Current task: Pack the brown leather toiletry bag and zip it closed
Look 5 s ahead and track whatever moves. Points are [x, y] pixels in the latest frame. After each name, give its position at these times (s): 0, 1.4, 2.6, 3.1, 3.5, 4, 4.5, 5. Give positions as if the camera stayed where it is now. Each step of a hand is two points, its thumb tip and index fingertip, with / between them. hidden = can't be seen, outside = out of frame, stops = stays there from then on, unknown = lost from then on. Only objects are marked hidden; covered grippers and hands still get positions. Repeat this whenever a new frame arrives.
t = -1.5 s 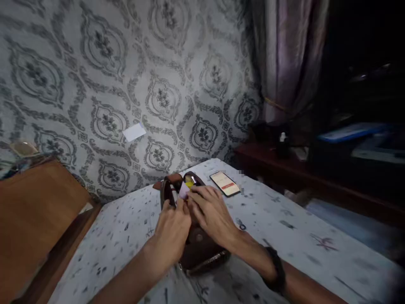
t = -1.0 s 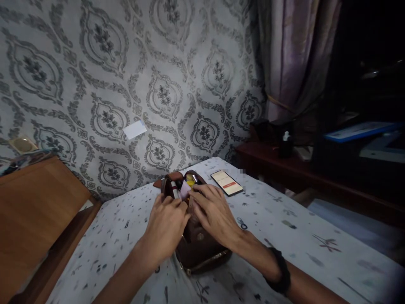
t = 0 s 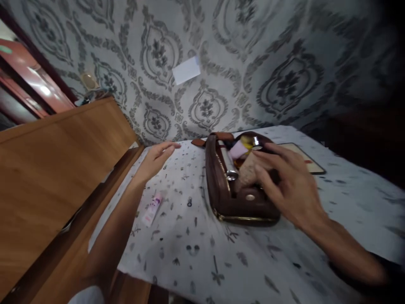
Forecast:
small pink and white tube: [153, 209] [203, 208] [219, 127] [235, 129] [231, 126] [236, 104] [238, 126] hidden
wide beige cosmetic tube: [248, 171] [258, 175] stops
left hand: [177, 146]/[181, 147] [203, 211]/[206, 196] [205, 124]/[199, 114] [225, 138]/[231, 133] [221, 135]/[225, 130] [223, 100]/[220, 93] [230, 139]/[222, 138] [218, 150]/[230, 143]
right hand: [256, 167]/[249, 152] [188, 215]/[181, 211] [234, 168]/[233, 168] [234, 168]/[236, 168] [234, 168]/[237, 168] [234, 168]/[237, 168] [236, 167]/[238, 168] [240, 168]/[240, 170]

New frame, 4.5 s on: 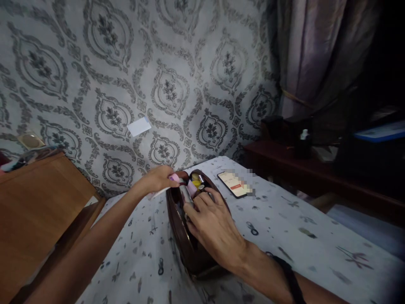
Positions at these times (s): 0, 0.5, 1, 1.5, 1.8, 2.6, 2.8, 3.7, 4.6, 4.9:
wide beige cosmetic tube: [206, 215] [206, 215] [206, 215] [206, 215] [206, 215] [206, 215] [206, 215] [206, 215] [206, 215] [208, 232]
left hand: [179, 184]/[172, 184] [175, 193]/[184, 184] [172, 180]/[176, 179] [168, 191]/[171, 185] [166, 193]/[169, 186] [168, 193]/[170, 187] [169, 193]/[171, 187] [171, 194]/[171, 185] [177, 199]/[177, 186] [193, 220]/[199, 204]
right hand: [188, 213]/[189, 214] [190, 213]/[190, 215] [189, 215]/[188, 214] [184, 221]/[188, 218] [176, 193]/[176, 193] [166, 176]/[169, 172] unknown

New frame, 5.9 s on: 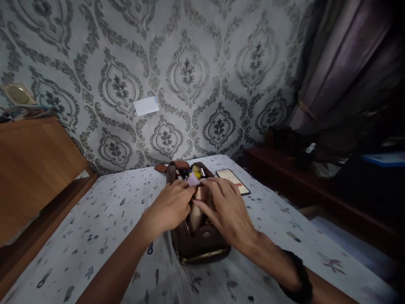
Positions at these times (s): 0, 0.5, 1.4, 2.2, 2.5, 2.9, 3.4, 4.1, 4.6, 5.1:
left hand: [187, 201]/[196, 201] [190, 202]/[194, 201] [199, 194]/[204, 187] unknown
right hand: [195, 197]/[197, 185] [206, 193]/[201, 193] [202, 170]/[197, 166] [184, 173]/[187, 163] [185, 173]/[183, 166] [186, 173]/[185, 162] [185, 166]/[183, 156] [186, 158]/[186, 158] [188, 156]/[187, 158] [191, 164]/[187, 163]

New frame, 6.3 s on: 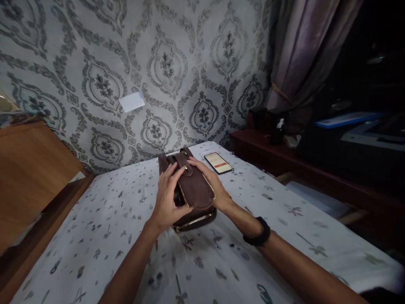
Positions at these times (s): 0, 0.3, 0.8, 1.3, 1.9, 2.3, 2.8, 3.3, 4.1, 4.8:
left hand: [196, 198]/[185, 167] [190, 191]/[180, 170] [170, 163]/[174, 159] [171, 157]/[174, 154] [170, 160]/[174, 154] [170, 164]/[174, 156] [171, 165]/[175, 158] [174, 167]/[178, 160] [170, 169]/[173, 163] [162, 152]/[168, 160]
right hand: [191, 180]/[185, 161] [187, 186]/[180, 165] [194, 173]/[186, 166] [183, 167]/[183, 169] [185, 166]/[178, 163] [187, 165]/[183, 163] [183, 162]/[182, 165] [188, 167]/[184, 167] [191, 158]/[183, 150] [184, 158]/[181, 154]

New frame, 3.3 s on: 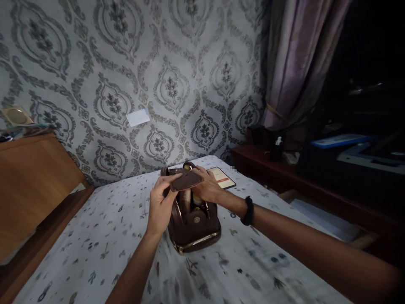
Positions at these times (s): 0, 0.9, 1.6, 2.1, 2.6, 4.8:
left hand: [179, 182]/[182, 176] [174, 185]/[177, 178] [167, 168]/[172, 175] [180, 192]/[189, 186] [177, 206]/[195, 198] unknown
right hand: [191, 182]/[186, 181] [193, 173]/[186, 164] [186, 172]/[184, 168] [185, 171]/[181, 170] [194, 176]/[187, 170] [191, 195]/[191, 180]

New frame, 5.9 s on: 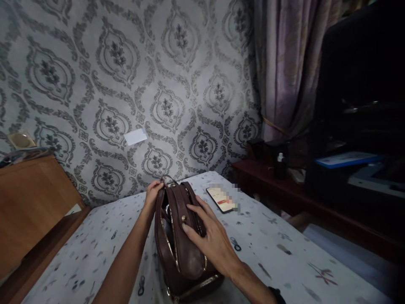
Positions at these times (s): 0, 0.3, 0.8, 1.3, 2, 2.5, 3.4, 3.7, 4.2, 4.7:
right hand: [185, 224]/[185, 205] [184, 229]/[184, 206] [184, 232]/[184, 207] [185, 231]/[188, 200] [178, 205]/[180, 191] [175, 205]/[178, 199] [179, 207]/[178, 195] [179, 213]/[178, 199] [176, 219]/[178, 200] [179, 222]/[178, 200]

